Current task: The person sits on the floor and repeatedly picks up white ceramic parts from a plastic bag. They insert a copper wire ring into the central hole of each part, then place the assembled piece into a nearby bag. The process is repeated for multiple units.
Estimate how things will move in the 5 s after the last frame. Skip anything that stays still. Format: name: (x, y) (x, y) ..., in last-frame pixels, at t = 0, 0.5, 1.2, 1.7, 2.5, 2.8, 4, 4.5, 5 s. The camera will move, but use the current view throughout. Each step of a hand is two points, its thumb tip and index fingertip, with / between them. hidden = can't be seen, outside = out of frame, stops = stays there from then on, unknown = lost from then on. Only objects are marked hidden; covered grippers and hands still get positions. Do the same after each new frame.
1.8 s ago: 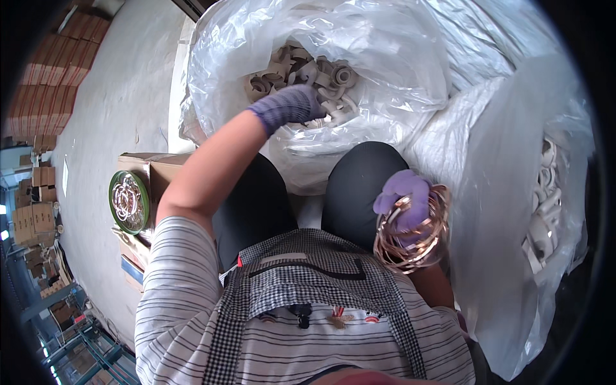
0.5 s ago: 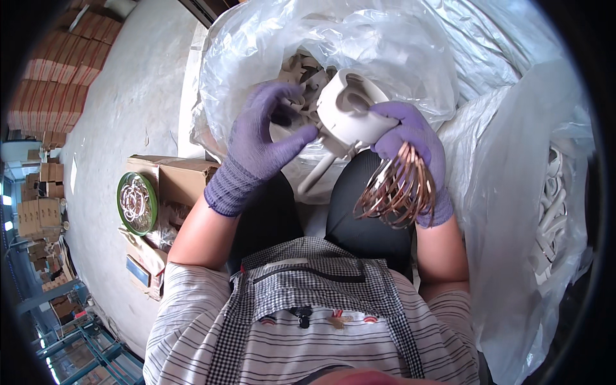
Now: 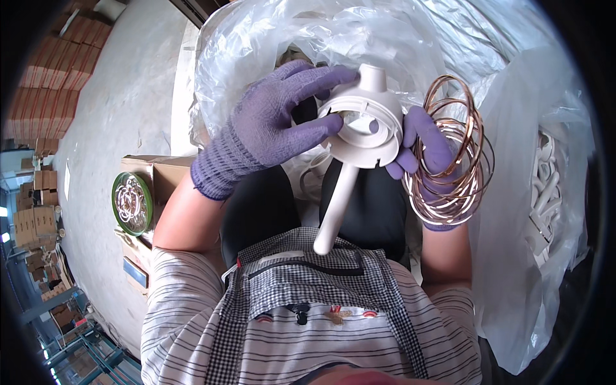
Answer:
bundle of copper rings: (449, 154) (419, 216) (419, 229) (419, 224) (449, 249) (454, 254) (447, 241) (430, 247) (415, 225)
white part with curved handle: (363, 127) (378, 187) (382, 187) (377, 182) (361, 197) (372, 192) (371, 190) (366, 186) (371, 190)
single copper ring: hidden hidden (400, 179) (402, 174) (424, 187) (434, 195) (372, 182) (376, 195) (373, 191)
left hand: (332, 124)/(346, 81) (365, 171)/(358, 158) (367, 176)/(382, 178) (359, 169)/(378, 175) (391, 169)/(403, 174) (402, 176)/(418, 180) (337, 175)/(348, 158) (342, 199)/(345, 157) (347, 182)/(350, 162)
right hand: (422, 112)/(413, 143) (422, 181)/(402, 169) (425, 191)/(431, 163) (447, 187)/(448, 182) (459, 203)/(456, 183) (478, 202)/(466, 190) (455, 185)/(437, 175) (415, 198)/(416, 204) (401, 177)/(398, 172)

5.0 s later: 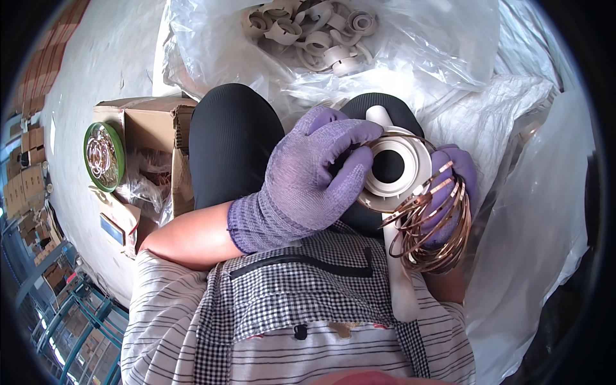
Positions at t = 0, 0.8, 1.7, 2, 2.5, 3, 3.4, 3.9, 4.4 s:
left hand: (365, 156)/(374, 128) (352, 148)/(373, 125) (372, 137)/(391, 120) (375, 206)/(394, 121) (379, 206)/(395, 116) (376, 199)/(395, 117) (380, 209)/(397, 118) (375, 195)/(394, 112) (377, 212)/(402, 108)
right hand: (429, 158)/(424, 150) (411, 174)/(425, 132) (408, 191)/(438, 136) (417, 182)/(434, 134) (436, 163)/(419, 141) (400, 200)/(425, 139) (411, 193)/(422, 132) (414, 177)/(418, 127) (407, 184)/(414, 134)

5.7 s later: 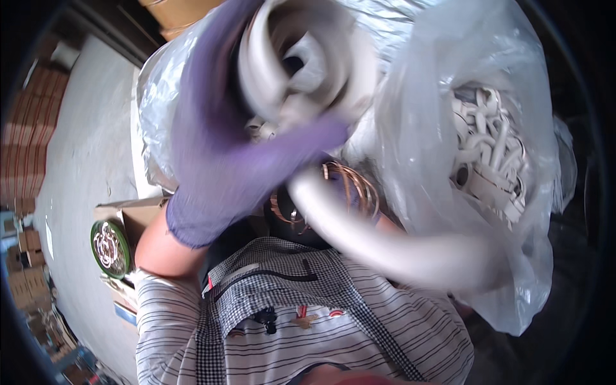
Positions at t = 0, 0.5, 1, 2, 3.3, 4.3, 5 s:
bundle of copper rings: (332, 193) (370, 202) (385, 192) (379, 211) (349, 217) (376, 231) (378, 231)
white part with curved handle: (279, 178) (279, 178) (290, 178) (324, 179) (313, 188) stops
single copper ring: hidden hidden hidden hidden (297, 173) (286, 172) (315, 175)
left hand: (355, 138)/(289, 1) (309, 73)/(301, 63) (292, 188)/(289, 163) (278, 170)/(295, 163) (263, 163)/(283, 169) (253, 167)/(277, 175) (304, 226)/(282, 144)
right hand: (312, 168)/(294, 166) (366, 168)/(354, 168) (381, 159)/(365, 158) (360, 170)/(346, 164) (352, 214)/(371, 173) (376, 185)/(359, 179) (357, 181)/(355, 142)

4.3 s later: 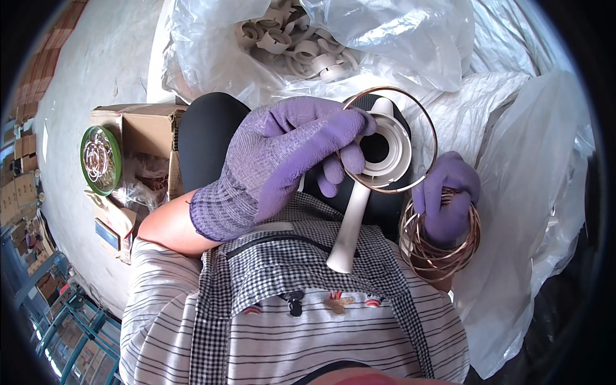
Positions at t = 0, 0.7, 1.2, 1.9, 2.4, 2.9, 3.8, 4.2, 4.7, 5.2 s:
bundle of copper rings: (440, 236) (440, 235) (441, 252) (444, 243) (412, 218) (410, 215) (409, 211) (413, 208) (417, 213) (417, 216)
white part with curved handle: (378, 149) (368, 148) (385, 159) (390, 161) (389, 163) (391, 163) (386, 160) (385, 164) stops
single copper ring: (387, 140) (397, 147) (408, 157) (405, 177) (391, 159) (390, 162) (389, 156) (389, 161) stops
left hand: (344, 115)/(367, 135) (361, 200)/(375, 94) (375, 213)/(391, 115) (365, 198)/(387, 186) (359, 162)/(379, 145) (388, 129)/(401, 111) (384, 120)/(396, 117) (377, 171)/(399, 120) (363, 208)/(394, 118) (365, 207)/(384, 119)
right hand: (458, 189)/(440, 172) (436, 171)/(448, 129) (444, 195)/(470, 152) (450, 172)/(444, 153) (436, 177)/(425, 149) (404, 183)/(405, 154) (398, 188)/(419, 138) (406, 190)/(410, 139) (399, 189)/(403, 141) (392, 203)/(415, 138)

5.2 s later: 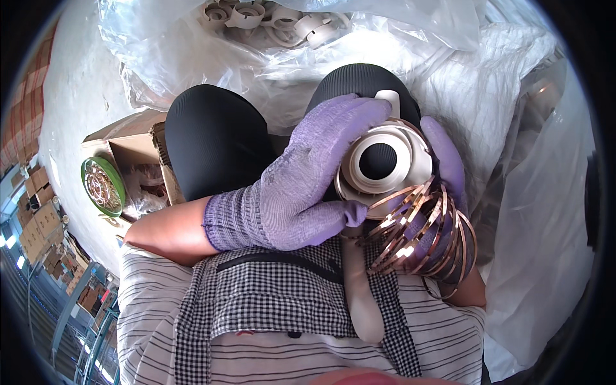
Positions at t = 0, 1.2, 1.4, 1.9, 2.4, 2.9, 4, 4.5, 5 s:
bundle of copper rings: (424, 233) (410, 203) (407, 202) (431, 233) (409, 213) (393, 197) (412, 213) (390, 238) (527, 233)
white part with curved handle: (382, 166) (371, 143) (370, 145) (378, 136) (388, 166) (360, 145) (398, 153) (383, 166) hidden
single copper ring: (383, 168) (371, 145) (370, 147) (378, 139) (396, 147) (377, 130) (408, 141) (394, 161) hidden
left hand: (358, 223)/(373, 107) (347, 178)/(365, 88) (348, 197)/(366, 91) (351, 164)/(367, 83) (340, 226)/(337, 158) (350, 199)/(356, 131) (352, 221)/(343, 190) (324, 204)/(310, 188) (318, 249)/(166, 221)
right hand: (392, 218)/(424, 121) (371, 186)/(390, 105) (367, 185)/(390, 109) (396, 199)/(438, 115) (422, 162)/(430, 123) (395, 146)/(410, 109) (398, 133)/(392, 64) (345, 154)/(449, 97) unknown

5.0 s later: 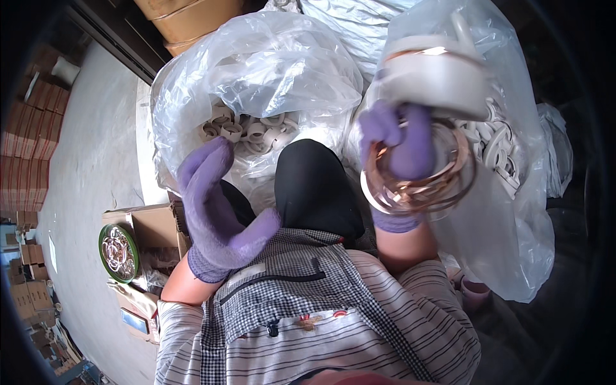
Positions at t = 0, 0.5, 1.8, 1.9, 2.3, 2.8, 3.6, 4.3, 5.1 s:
bundle of copper rings: (419, 166) (372, 195) (355, 196) (339, 207) (373, 215) (380, 197) (397, 212) (384, 234) (396, 222)
white part with curved handle: hidden hidden (256, 141) (273, 153) (320, 184) (311, 189) (302, 186) stops
single copper ring: hidden hidden hidden hidden hidden hidden (311, 178) (315, 176) (325, 179)
left hand: (275, 211)/(221, 148) (254, 144)/(249, 133) (251, 127)/(256, 135) (268, 142)/(273, 147) (316, 214)/(310, 136) (323, 241)/(310, 162) (268, 179)/(287, 183) (267, 184)/(287, 184) (274, 188)/(302, 191)
right hand: (431, 106)/(397, 79) (369, 136)/(348, 105) (334, 163)/(317, 137) (324, 173)/(305, 153) (346, 180)/(339, 163) (355, 156)/(347, 141) (409, 160)/(386, 147) (361, 188)/(351, 174) (381, 191)/(368, 169)

